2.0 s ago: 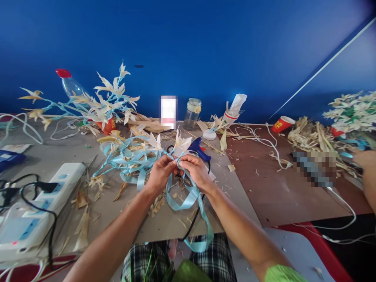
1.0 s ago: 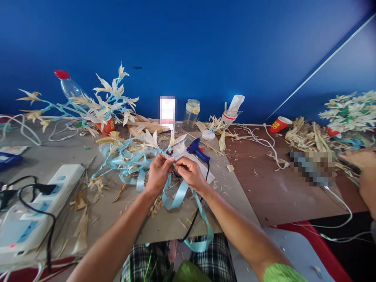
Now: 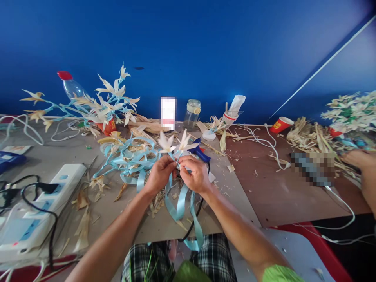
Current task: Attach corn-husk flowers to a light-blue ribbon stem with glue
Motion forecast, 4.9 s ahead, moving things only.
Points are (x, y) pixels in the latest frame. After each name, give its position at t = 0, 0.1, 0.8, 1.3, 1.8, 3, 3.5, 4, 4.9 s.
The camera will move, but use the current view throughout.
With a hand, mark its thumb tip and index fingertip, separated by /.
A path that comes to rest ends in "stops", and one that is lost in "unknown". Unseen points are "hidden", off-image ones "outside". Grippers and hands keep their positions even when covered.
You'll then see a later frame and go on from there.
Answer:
corn-husk flower sprig: (175, 148) (179, 147) (180, 153) (179, 153) (176, 150) (175, 152) (178, 153) (179, 151) (176, 156)
long light-blue ribbon: (184, 204) (183, 205) (173, 204) (166, 201) (159, 200) (166, 201) (170, 204) (175, 208) (178, 210)
left hand: (178, 163)/(175, 166) (180, 164)/(175, 165) (178, 164)/(175, 162) (177, 162)/(174, 161) (176, 161)/(172, 159) (175, 160)/(168, 161) (178, 162)/(173, 162) (177, 162)/(173, 160) (179, 168)/(178, 163)
right hand: (183, 168)/(179, 172) (183, 169)/(179, 173) (180, 166)/(181, 171) (179, 166)/(180, 170) (179, 165)/(181, 171) (179, 160)/(177, 163) (176, 163)/(176, 165) (179, 161)/(179, 164) (176, 168)/(180, 167)

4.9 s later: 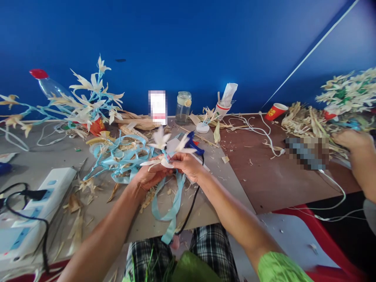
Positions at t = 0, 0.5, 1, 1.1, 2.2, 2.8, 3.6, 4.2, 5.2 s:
corn-husk flower sprig: (166, 152) (163, 148) (162, 144) (161, 145) (159, 149) (159, 146) stops
long light-blue ribbon: (170, 206) (175, 203) (177, 198) (177, 198) (176, 196) (176, 196) (176, 195) (175, 199) (176, 202)
left hand: (170, 164)/(169, 159) (170, 159)/(167, 158) (169, 157)/(165, 155) (169, 157)/(165, 156) (166, 156)/(163, 160) (166, 155)/(164, 156) (165, 157)/(162, 154) (167, 155)/(164, 157) (171, 157)/(168, 160)
right hand: (166, 164)/(171, 163) (171, 161)/(170, 163) (173, 159)/(176, 159) (172, 160)/(175, 160) stops

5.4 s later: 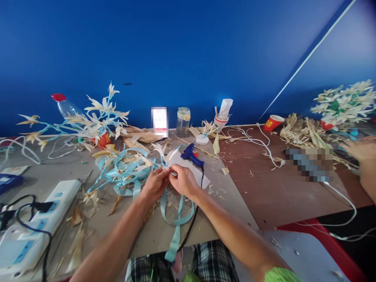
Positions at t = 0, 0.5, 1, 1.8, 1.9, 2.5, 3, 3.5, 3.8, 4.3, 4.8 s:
corn-husk flower sprig: (160, 158) (160, 161) (157, 159) (128, 149) (127, 148) (145, 149) (158, 154) (159, 154) (162, 154) (165, 155) (160, 154)
long light-blue ribbon: (177, 214) (178, 214) (179, 213) (187, 196) (191, 193) (181, 197) (180, 199) stops
left hand: (171, 169)/(169, 171) (169, 171)/(169, 172) (170, 166)/(167, 172) (137, 156)/(132, 160) (133, 156)/(128, 160) (157, 162)/(151, 162) (167, 163)/(160, 165) (165, 164)/(159, 167) (168, 166)/(161, 170) (172, 167)/(165, 169) (167, 165)/(162, 167)
right hand: (171, 174)/(168, 174) (170, 174)/(171, 175) (171, 173)/(169, 173) (196, 156)/(196, 156) (208, 145)/(208, 149) (199, 158)/(199, 144) (166, 172)/(169, 175) (175, 171)/(176, 169) (182, 163)/(184, 167) (183, 159)/(183, 163) (183, 158)/(181, 163)

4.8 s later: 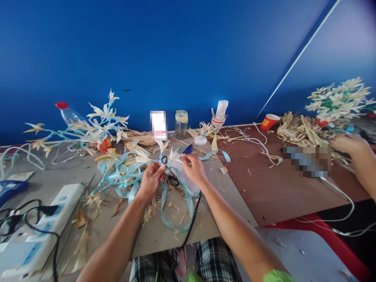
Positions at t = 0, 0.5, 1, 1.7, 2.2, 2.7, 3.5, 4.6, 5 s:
left hand: (167, 166)/(162, 168) (168, 167)/(164, 169) (169, 167)/(165, 171) (172, 171)/(169, 177) (171, 169)/(166, 174) (167, 169)/(164, 173) (167, 166)/(168, 168) (165, 168)/(164, 167) (168, 169)/(168, 167)
right hand: (182, 159)/(180, 163) (170, 168)/(169, 171) (169, 175)/(171, 176) (176, 177)/(179, 180) (174, 177)/(174, 178) (167, 176)/(167, 177) (169, 173)/(169, 175) stops

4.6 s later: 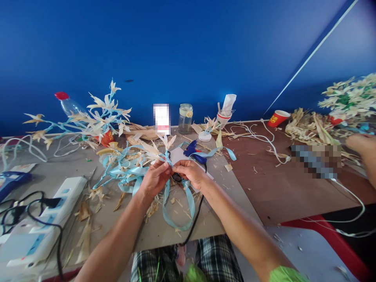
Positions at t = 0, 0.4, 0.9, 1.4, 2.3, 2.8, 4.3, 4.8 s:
right hand: (174, 169)/(175, 171) (173, 169)/(174, 171) (179, 163)/(177, 167) stops

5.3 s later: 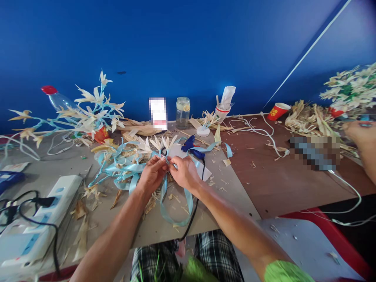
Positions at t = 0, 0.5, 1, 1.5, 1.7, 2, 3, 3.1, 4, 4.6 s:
corn-husk flower sprig: (159, 147) (154, 148) (154, 148) (153, 149) (154, 150) (157, 147) (159, 145) (158, 144) (155, 148) (151, 148)
long light-blue ribbon: (177, 199) (178, 199) (178, 199) (177, 199) (178, 199) (178, 198) (178, 200) (179, 199) (177, 194) (177, 189)
right hand: (172, 164)/(170, 166) (171, 166)/(169, 168) (173, 164)/(170, 166) (172, 165)/(169, 168) (172, 166)/(169, 167) (174, 162)/(172, 165) (170, 163)/(169, 165) (171, 163)/(170, 164) (172, 162)/(176, 164) (199, 153)/(203, 158)

